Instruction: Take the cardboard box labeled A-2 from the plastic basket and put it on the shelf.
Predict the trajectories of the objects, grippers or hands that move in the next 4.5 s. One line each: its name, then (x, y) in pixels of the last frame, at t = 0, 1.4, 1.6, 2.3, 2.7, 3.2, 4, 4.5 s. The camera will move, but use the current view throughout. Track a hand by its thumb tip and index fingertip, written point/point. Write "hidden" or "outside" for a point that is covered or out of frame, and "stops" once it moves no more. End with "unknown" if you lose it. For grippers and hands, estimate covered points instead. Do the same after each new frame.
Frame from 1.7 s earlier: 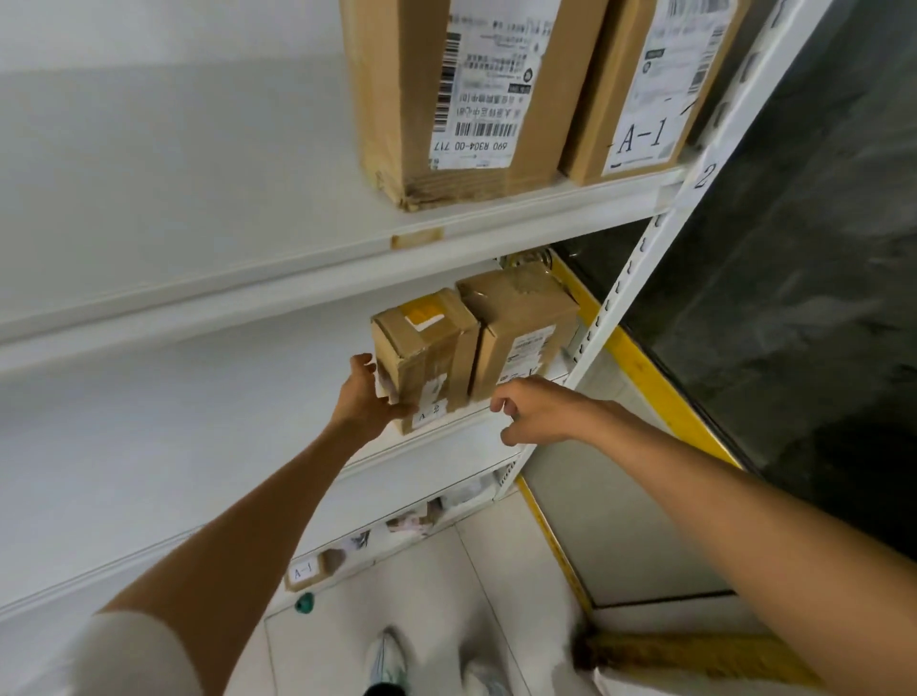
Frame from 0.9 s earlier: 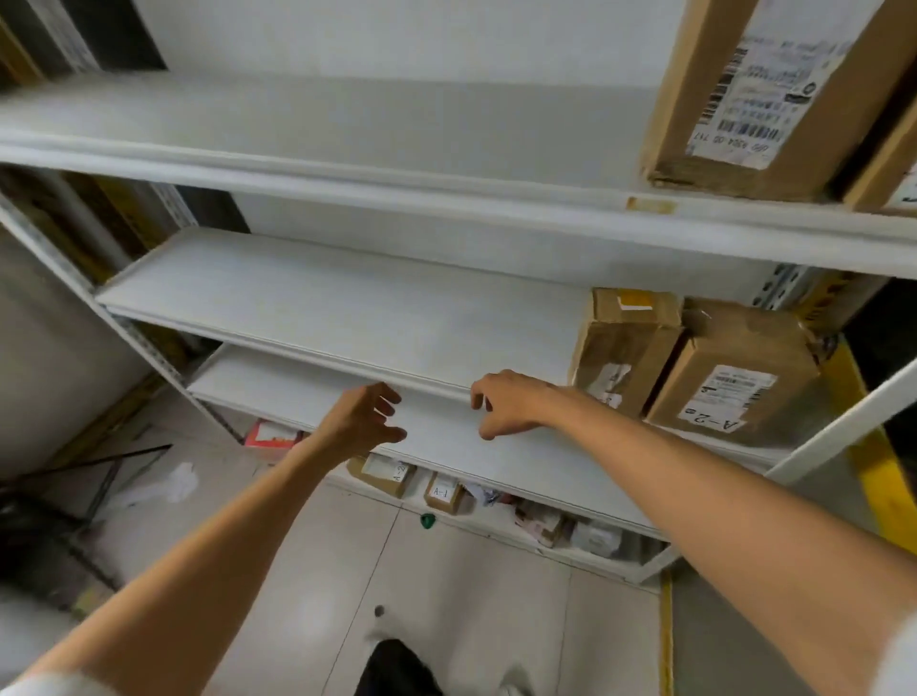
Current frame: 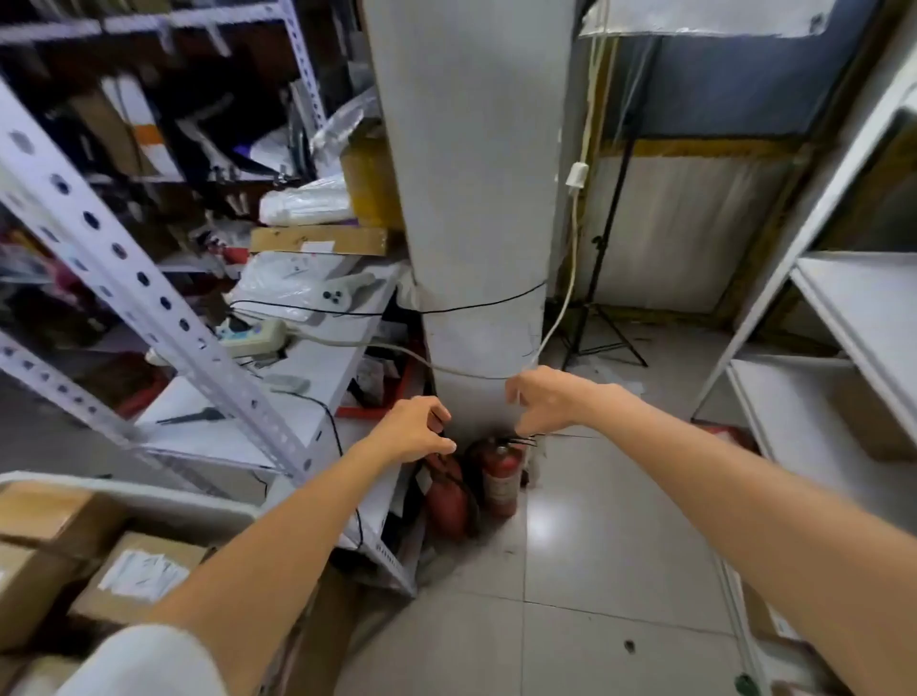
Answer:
A-2 cardboard box with large central label: (140, 580) (140, 580) (140, 580) (133, 584) (137, 581) (4, 595) (113, 671) (413, 528)
left hand: (455, 448)/(448, 424) outside outside (142, 600)/(109, 632) (145, 597)/(98, 630) outside outside (406, 561)/(336, 500)
right hand: (522, 425)/(517, 405) (94, 618)/(82, 613) (103, 612)/(100, 604) (154, 588)/(167, 555) (163, 588)/(167, 547) (20, 623)/(22, 553) outside/(129, 567) (433, 569)/(435, 456)

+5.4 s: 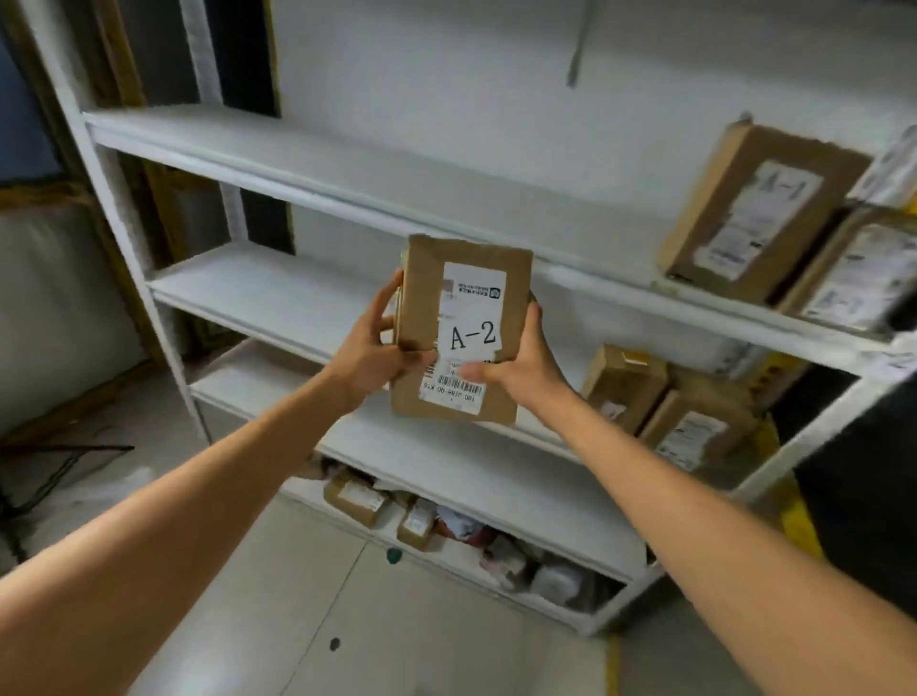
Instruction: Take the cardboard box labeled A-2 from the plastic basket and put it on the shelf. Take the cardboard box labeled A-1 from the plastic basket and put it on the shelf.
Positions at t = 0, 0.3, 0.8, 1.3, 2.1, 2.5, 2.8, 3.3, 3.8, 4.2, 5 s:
A-2 cardboard box with large central label: (461, 330) (591, 251) (585, 285) (534, 370) (569, 354) (562, 363) stops
left hand: (422, 363)/(407, 278) (559, 277)/(536, 201) (555, 311)/(539, 252) (510, 393)/(495, 358) (530, 392)/(508, 355) (367, 412)/(359, 379) (91, 546)/(65, 507) outside unknown
right hand: (455, 377)/(506, 298) (578, 298)/(665, 222) (563, 325)/(628, 276) (532, 388)/(564, 365) (577, 384)/(588, 357) (423, 391)/(425, 370) (178, 488)/(181, 447) outside unknown

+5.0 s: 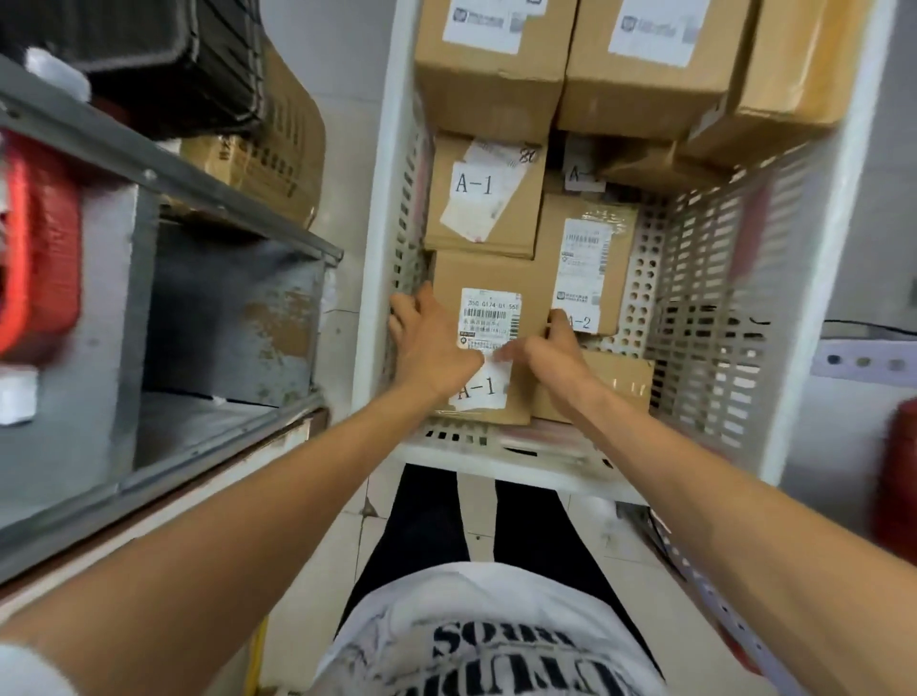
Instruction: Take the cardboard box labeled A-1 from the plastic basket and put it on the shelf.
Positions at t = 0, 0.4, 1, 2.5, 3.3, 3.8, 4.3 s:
cardboard box with A-1 sticker at the bottom: (484, 337) (534, 308) (613, 351) hidden hidden hidden hidden
left hand: (488, 344)/(439, 290) (512, 356)/(467, 233) (538, 417)/(534, 93) unknown
right hand: (495, 358)/(523, 319) (532, 322)/(569, 276) (574, 439)/(901, 217) unknown

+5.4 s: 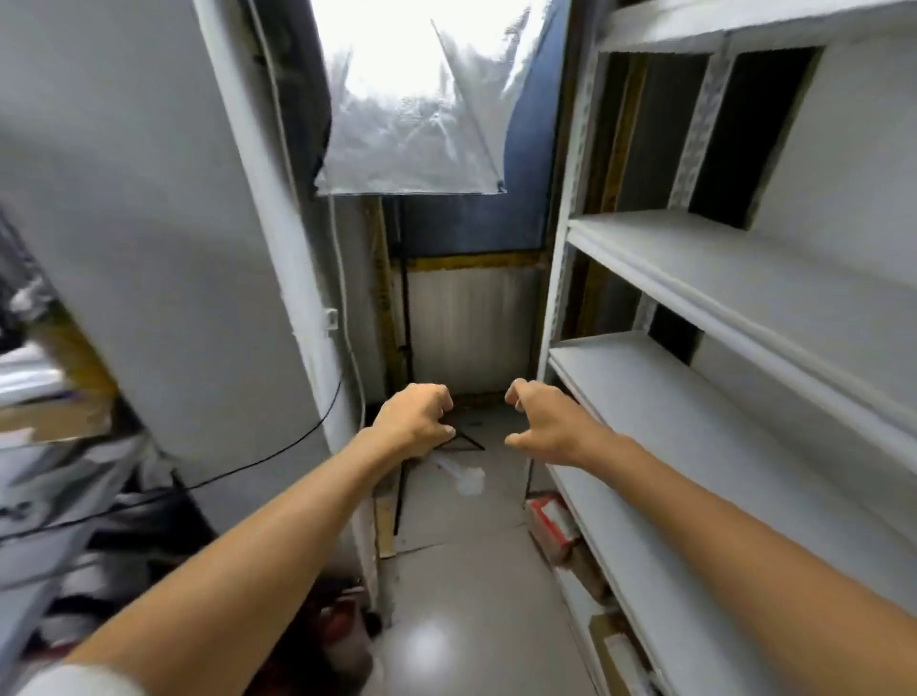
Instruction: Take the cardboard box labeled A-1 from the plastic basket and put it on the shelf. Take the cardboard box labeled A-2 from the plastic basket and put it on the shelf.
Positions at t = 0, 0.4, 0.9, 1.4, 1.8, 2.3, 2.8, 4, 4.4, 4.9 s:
left hand: (454, 428)/(450, 405) (231, 677)/(211, 644) outside unknown
right hand: (505, 436)/(508, 398) (278, 658)/(271, 604) outside unknown

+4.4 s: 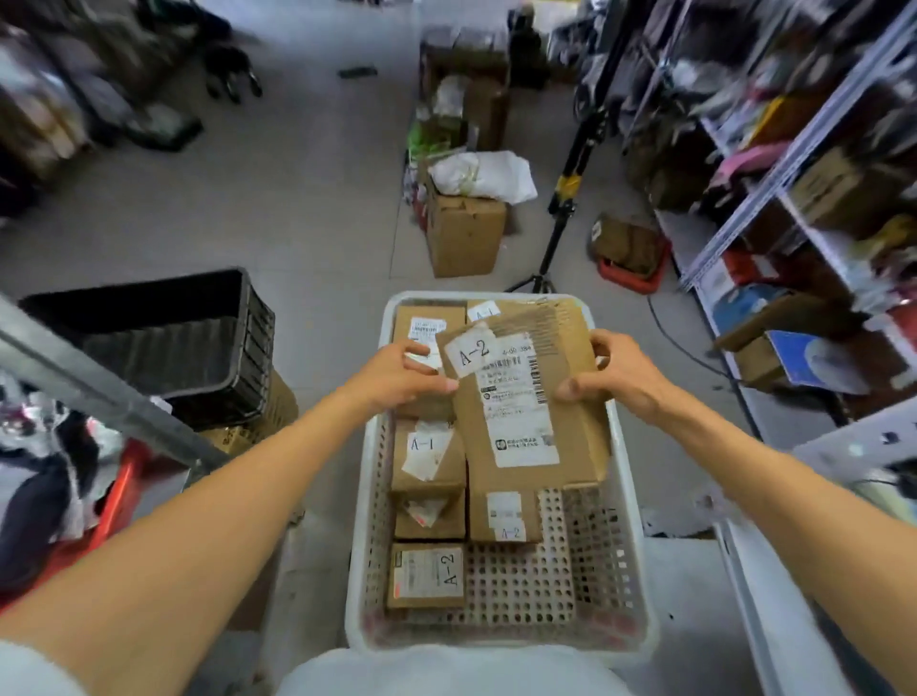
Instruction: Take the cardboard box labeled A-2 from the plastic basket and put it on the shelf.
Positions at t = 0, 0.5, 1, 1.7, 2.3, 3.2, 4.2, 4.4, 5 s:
taped cardboard box with A-2 corner sticker: (524, 399) (500, 308) (465, 363) (474, 487) outside hidden hidden hidden hidden
left hand: (461, 392)/(436, 355) (491, 316)/(451, 274) (455, 364)/(397, 297) (456, 498)/(451, 374) outside unknown
right hand: (559, 395)/(558, 351) (520, 311)/(535, 261) (467, 383)/(502, 293) (469, 532)/(597, 424) outside unknown

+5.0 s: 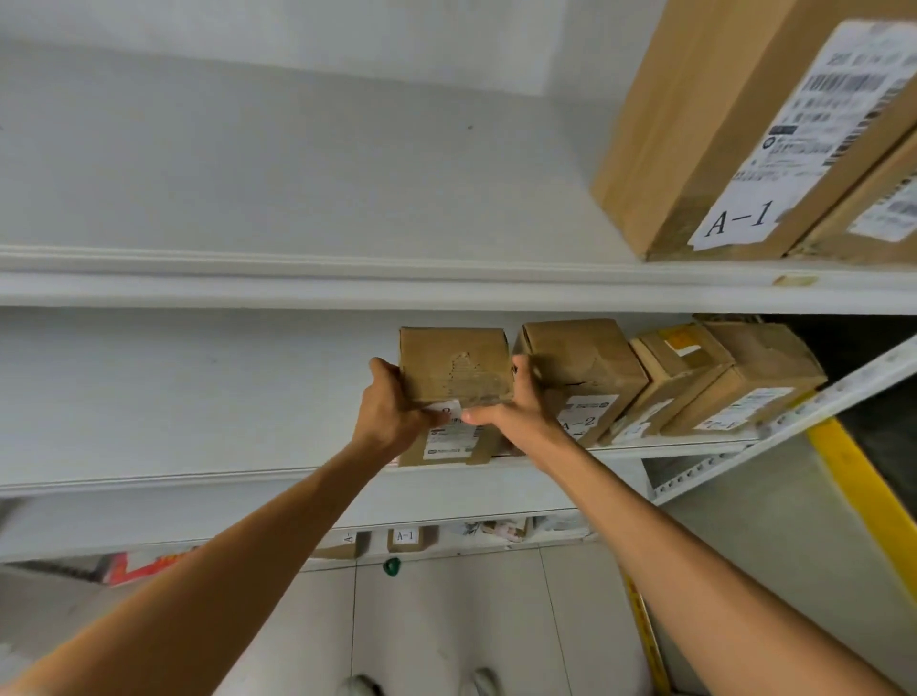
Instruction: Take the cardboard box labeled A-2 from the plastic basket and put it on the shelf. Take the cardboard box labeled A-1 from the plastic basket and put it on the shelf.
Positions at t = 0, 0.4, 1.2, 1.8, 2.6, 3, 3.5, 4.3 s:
taped cardboard box with A-2 corner sticker: (454, 393) (470, 383) (505, 410) hidden hidden hidden hidden hidden
left hand: (446, 414)/(406, 379) (461, 401)/(417, 373) (203, 658)/(172, 615) unknown
right hand: (452, 420)/(501, 355) (459, 424)/(487, 353) (310, 583)/(265, 538) unknown

